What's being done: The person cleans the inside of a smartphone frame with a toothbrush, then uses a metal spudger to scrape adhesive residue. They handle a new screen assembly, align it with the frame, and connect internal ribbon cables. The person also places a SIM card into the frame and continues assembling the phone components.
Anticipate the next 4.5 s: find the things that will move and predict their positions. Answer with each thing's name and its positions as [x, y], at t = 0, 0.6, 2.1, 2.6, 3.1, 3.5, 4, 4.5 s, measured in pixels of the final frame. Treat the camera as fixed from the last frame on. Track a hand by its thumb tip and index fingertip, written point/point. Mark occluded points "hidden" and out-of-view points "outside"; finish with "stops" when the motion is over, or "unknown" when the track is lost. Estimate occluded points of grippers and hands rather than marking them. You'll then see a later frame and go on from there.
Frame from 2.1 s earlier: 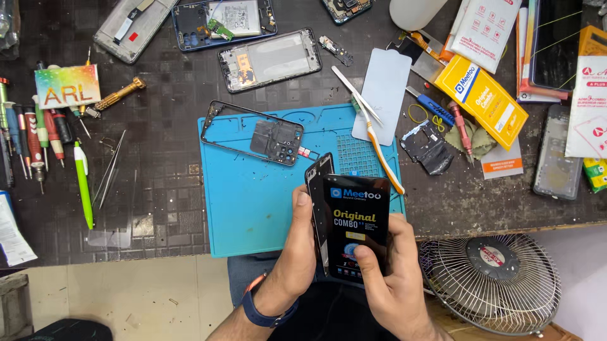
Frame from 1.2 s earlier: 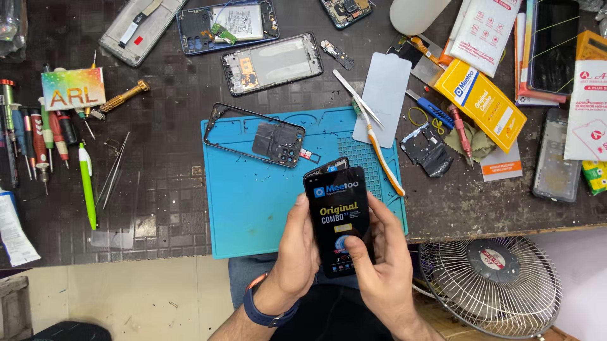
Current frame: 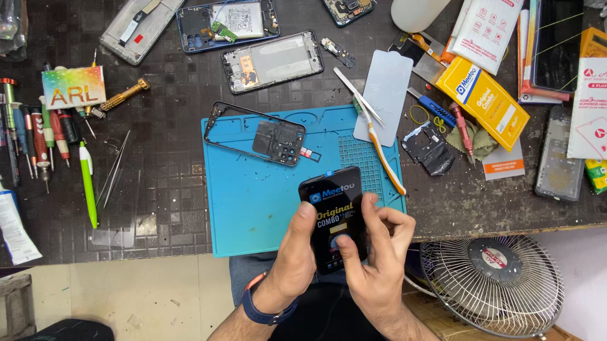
open Oppo phone body with battery: [337, 220] [338, 224] [311, 238] [316, 237] [324, 242] [326, 242] stops
left hand: [309, 203]/[343, 192] [319, 207]/[335, 194] [283, 191]/[325, 184] [291, 187]/[333, 190] [304, 195]/[344, 198] [303, 196]/[347, 199] stops
right hand: [340, 238]/[368, 197] [348, 251]/[368, 234] [350, 295]/[357, 266] [351, 295]/[357, 265] [362, 297]/[370, 261] [364, 300]/[366, 261] [360, 296]/[367, 265] [364, 295]/[369, 264]

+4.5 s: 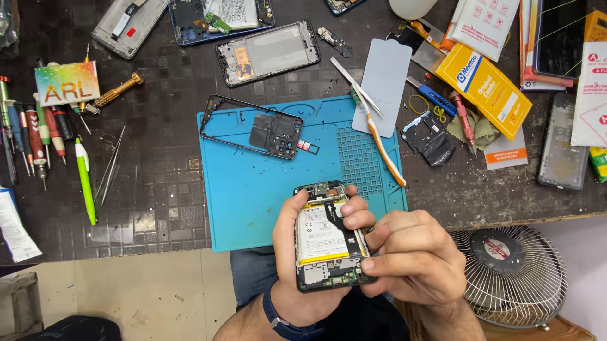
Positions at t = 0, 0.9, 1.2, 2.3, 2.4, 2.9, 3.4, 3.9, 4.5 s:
open Oppo phone body with battery: [327, 235] [361, 247] [378, 263] [380, 314] [380, 314] [373, 312] [354, 264] [264, 265] [266, 270]
left hand: [303, 192]/[348, 192] [316, 314]/[279, 248] [310, 277]/[303, 223] [345, 336]/[338, 315] outside/[333, 321] [335, 335]/[330, 315] outside/[327, 240] [242, 268]/[254, 233] [240, 264]/[256, 232]
right hand: [362, 290]/[368, 259] [412, 238]/[410, 206] [390, 261]/[400, 228] [400, 336]/[407, 291] [400, 338]/[406, 291] [387, 327]/[397, 290] [407, 245]/[402, 220] [346, 314]/[381, 232] [322, 321]/[372, 237]

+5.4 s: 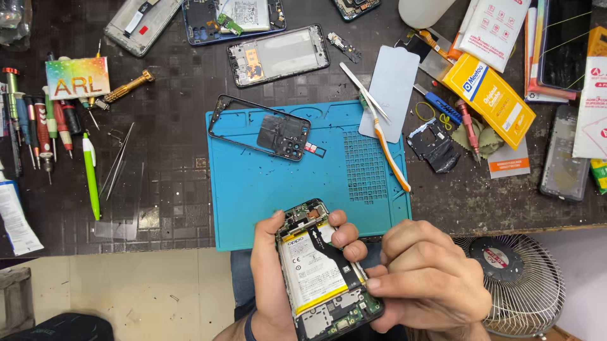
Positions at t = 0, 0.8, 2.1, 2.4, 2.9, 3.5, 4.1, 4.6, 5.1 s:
open Oppo phone body with battery: [322, 270] [327, 273] [332, 272] [333, 272] [332, 272] [335, 272] [333, 271] [305, 269] [286, 256]
left hand: [280, 209]/[332, 221] [279, 208]/[341, 225] [286, 207]/[345, 227] [289, 208]/[348, 228] [288, 208]/[347, 226] [292, 207]/[348, 229] [292, 207]/[347, 226] [250, 221]/[310, 219] [201, 241]/[303, 209]
right hand: [372, 326]/[373, 276] [359, 325]/[368, 294] [378, 340]/[371, 297] outside/[375, 296] [382, 338]/[374, 302] outside/[377, 297] [382, 322]/[380, 299] [381, 325]/[378, 289] [371, 314]/[370, 262]

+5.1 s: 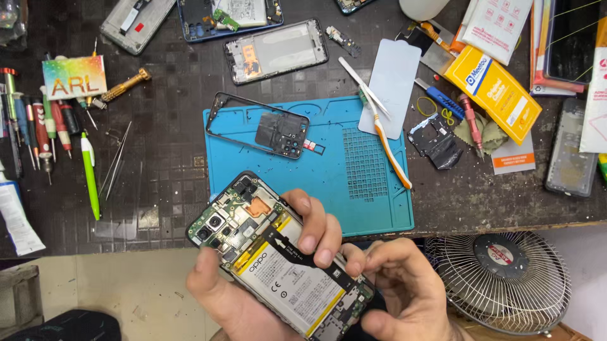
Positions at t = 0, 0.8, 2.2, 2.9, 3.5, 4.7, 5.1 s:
open Oppo phone body with battery: [281, 260] [273, 264] [260, 265] [283, 269] [296, 271] [288, 240] [276, 239]
left hand: [193, 247]/[300, 211] [163, 274]/[300, 226] [147, 256]/[216, 180] [190, 220]/[264, 172] [215, 219]/[284, 174] [215, 224]/[254, 161] [204, 232]/[238, 164]
right hand: [372, 317]/[371, 262] [370, 314]/[361, 259] [322, 320]/[358, 290] [345, 332]/[360, 315] [356, 338]/[374, 324] [338, 306]/[360, 265] [329, 311]/[341, 307]

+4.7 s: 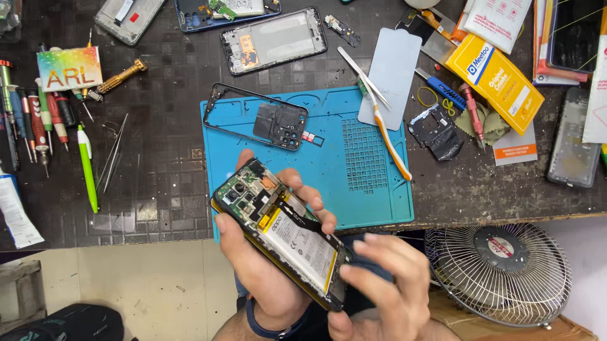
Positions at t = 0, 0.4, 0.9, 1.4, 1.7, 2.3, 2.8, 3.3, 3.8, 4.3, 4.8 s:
open Oppo phone body with battery: [283, 235] [271, 235] [266, 240] [275, 244] [294, 243] [300, 240] [310, 237] [312, 237] [310, 237] [311, 240] [315, 242]
left hand: [209, 219]/[249, 156] [196, 227]/[232, 158] [182, 238]/[226, 161] [200, 201]/[258, 158] [237, 186]/[286, 162] [255, 186]/[300, 166] [266, 190]/[316, 172] [265, 191]/[317, 175] [260, 189]/[313, 169] [262, 188]/[315, 173] [270, 191]/[324, 178]
right hand: [334, 301]/[355, 260] [325, 307]/[338, 302] [319, 319]/[332, 309] [330, 307]/[364, 270] [344, 296]/[349, 270] [339, 295]/[343, 269] [340, 285]/[351, 256] [341, 282]/[354, 256] [359, 284]/[361, 265] [351, 290]/[354, 269] [350, 290]/[361, 275]

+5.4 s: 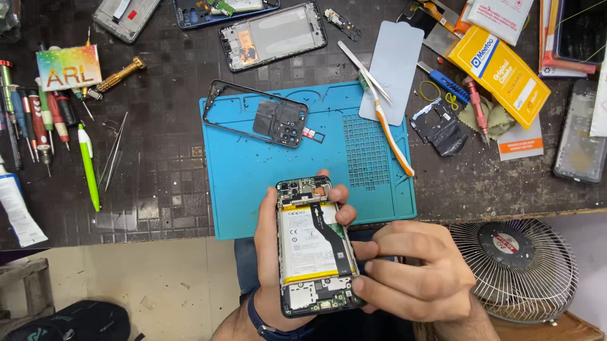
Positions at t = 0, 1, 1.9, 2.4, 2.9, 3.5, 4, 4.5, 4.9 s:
open Oppo phone body with battery: [317, 246] [311, 257] [325, 262] [325, 250] [322, 257] [324, 198] [325, 187] [321, 187] [318, 188]
black Meetoo replacement screen: hidden hidden hidden hidden hidden [321, 198] [321, 187] [318, 187] [314, 188]
left hand: [273, 187]/[326, 174] [262, 192]/[323, 166] [291, 244]/[341, 180] [275, 251]/[317, 166] [313, 212]/[322, 200] [296, 169]/[317, 174] [310, 160]/[321, 158] [312, 164]/[319, 154] [310, 166]/[313, 150]
right hand: [352, 299]/[359, 277] [345, 327]/[352, 310] [360, 274]/[350, 231] [325, 307]/[345, 260] [359, 293]/[362, 278] [329, 229]/[341, 211] [349, 183]/[345, 175] [339, 184]/[337, 176] [335, 184]/[331, 181]

